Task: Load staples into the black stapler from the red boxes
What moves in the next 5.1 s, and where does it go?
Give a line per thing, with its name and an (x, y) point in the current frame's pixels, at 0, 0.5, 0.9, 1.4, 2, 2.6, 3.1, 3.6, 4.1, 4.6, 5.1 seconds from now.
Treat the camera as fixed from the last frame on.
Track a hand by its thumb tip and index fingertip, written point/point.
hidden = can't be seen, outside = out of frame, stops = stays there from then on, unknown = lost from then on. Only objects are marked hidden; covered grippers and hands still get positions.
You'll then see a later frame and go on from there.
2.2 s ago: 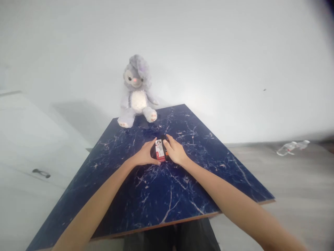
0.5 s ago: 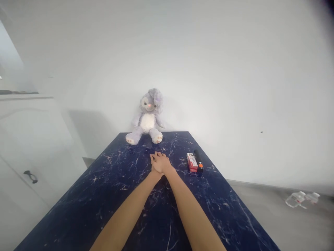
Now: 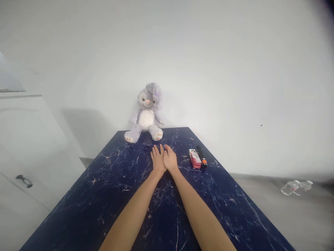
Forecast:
left hand: (165, 154)/(161, 145) (165, 158)/(167, 154) (165, 158)/(167, 155) (166, 157)/(168, 154) (162, 155)/(157, 144) (160, 152)/(160, 145) (160, 153)/(154, 145) (160, 154)/(161, 148) (160, 154)/(162, 150) (159, 153)/(163, 152) (158, 153)/(161, 153)
right hand: (167, 151)/(165, 145) (169, 155)/(166, 155) (169, 155)/(166, 155) (170, 154)/(169, 148) (168, 155)/(170, 147) (163, 157)/(164, 145) (163, 156)/(161, 147) (164, 157)/(167, 144) (163, 159)/(165, 144) (161, 158)/(162, 146) (162, 161)/(161, 154)

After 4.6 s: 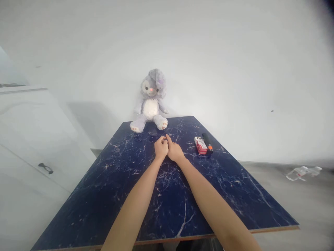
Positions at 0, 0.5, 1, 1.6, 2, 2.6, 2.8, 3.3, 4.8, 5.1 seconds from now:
black stapler with orange end: (208, 144) (208, 144) (206, 141) (166, 143) (120, 154) (125, 152) (123, 154) stops
red and white staple box: (202, 147) (202, 147) (200, 147) (162, 152) (115, 155) (116, 153) stops
red and white staple box with black print: (198, 140) (198, 140) (198, 140) (159, 145) (121, 149) (122, 148) stops
left hand: (165, 141)/(168, 139) (163, 141)/(167, 141) (116, 151)/(117, 150) (122, 152)/(124, 151) (108, 150)/(113, 152) (113, 150)/(115, 148) (109, 147)/(115, 146) (110, 149)/(117, 148) (109, 152)/(114, 149) (110, 152)/(115, 149)
right hand: (166, 146)/(167, 134) (168, 148)/(166, 141) (207, 141)/(213, 138) (165, 148)/(166, 145) (123, 150)/(126, 149) (135, 145)/(131, 148) (134, 145)/(129, 147) (142, 139)/(138, 140) (129, 157)/(129, 154) (131, 158)/(131, 156)

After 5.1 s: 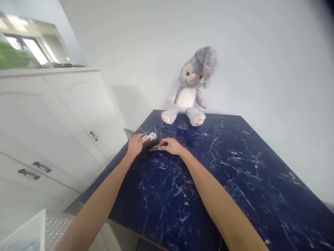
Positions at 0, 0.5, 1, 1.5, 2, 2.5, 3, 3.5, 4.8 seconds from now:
black stapler with orange end: (151, 145) (152, 147) (152, 146) (152, 146) (153, 147) (155, 146) (157, 146) (161, 147) (160, 144)
red and white staple box: (146, 139) (146, 140) (146, 139) (147, 139) (148, 140) (148, 139) (144, 141) (140, 143) (140, 143)
left hand: (140, 138)/(144, 136) (141, 138)/(146, 135) (143, 136)/(145, 136) (144, 139)/(147, 137) (144, 140)/(147, 137) (145, 140)/(147, 138) (149, 137)/(152, 133) (159, 145)/(161, 139) (158, 143)/(159, 137)
right hand: (159, 150)/(159, 147) (159, 150)/(160, 147) (160, 150)/(162, 148) (162, 150)/(163, 147) (162, 149)/(161, 147) (162, 148)/(163, 148) (162, 149)/(164, 149) (168, 146)/(168, 145) (170, 141)/(168, 139)

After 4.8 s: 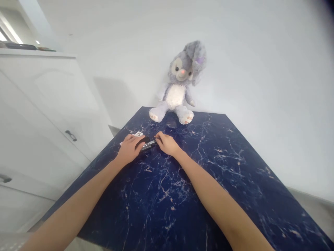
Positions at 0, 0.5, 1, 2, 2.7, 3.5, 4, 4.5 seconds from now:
black stapler with orange end: (146, 143) (147, 143) (145, 140) (147, 142) (147, 142) (143, 144) (142, 139) (138, 142)
left hand: (144, 143)/(146, 136) (145, 145)/(144, 136) (144, 143)/(143, 134) (145, 145)/(148, 137) (145, 143)/(147, 138) (143, 143)/(145, 139) (141, 138)/(143, 133) (130, 141)/(129, 140)
right hand: (157, 140)/(155, 137) (162, 140)/(158, 140) (158, 142)/(155, 140) (157, 140)/(152, 136) (158, 140)/(156, 139) (151, 148)/(147, 144) (156, 140)/(150, 135) unknown

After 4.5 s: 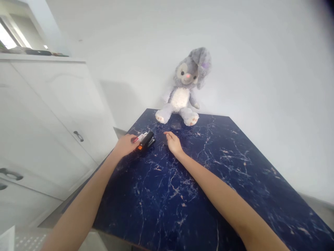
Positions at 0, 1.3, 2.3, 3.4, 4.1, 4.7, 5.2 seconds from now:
black stapler with orange end: (147, 142) (146, 140) (145, 143) (153, 148) (144, 150) stops
red and white staple box: (135, 140) (186, 150) stops
red and white staple box with black print: (142, 136) (143, 134) (136, 138) (148, 140) (145, 140) (142, 142) (143, 136)
red and white staple box: hidden hidden hidden hidden (142, 162) (163, 178) (183, 192)
left hand: (139, 141)/(138, 140) (141, 137)/(143, 133) (132, 136)/(133, 135) (151, 139)/(151, 135) (141, 137)/(141, 133) (140, 138)/(142, 137) (139, 135)/(139, 132)

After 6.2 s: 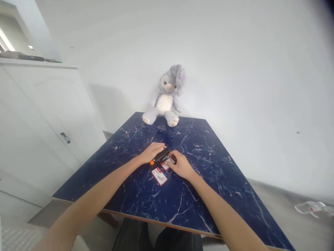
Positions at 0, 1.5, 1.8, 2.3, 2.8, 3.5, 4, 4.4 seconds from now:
black stapler with orange end: (160, 157) (163, 148) (167, 147) (166, 146) (161, 148) (166, 149) stops
red and white staple box: (168, 163) (168, 165) (168, 165) (168, 165) (168, 165) (171, 166) (167, 152) (169, 157)
silver strip of staples: hidden hidden hidden (166, 155) (173, 153) (178, 144) hidden hidden
left hand: (161, 149)/(167, 149) (161, 152)/(162, 143) (159, 153)/(163, 150) (160, 151)/(163, 148) (157, 149)/(159, 145) (168, 169)/(166, 166) (162, 153)/(167, 149) (163, 159)/(166, 155)
right hand: (167, 162)/(168, 159) (171, 156)/(168, 153) (169, 157)/(167, 152) (174, 156)/(171, 153) (175, 153)/(174, 154) (180, 146)/(179, 146) (174, 151)/(173, 149) (174, 150)/(174, 151)

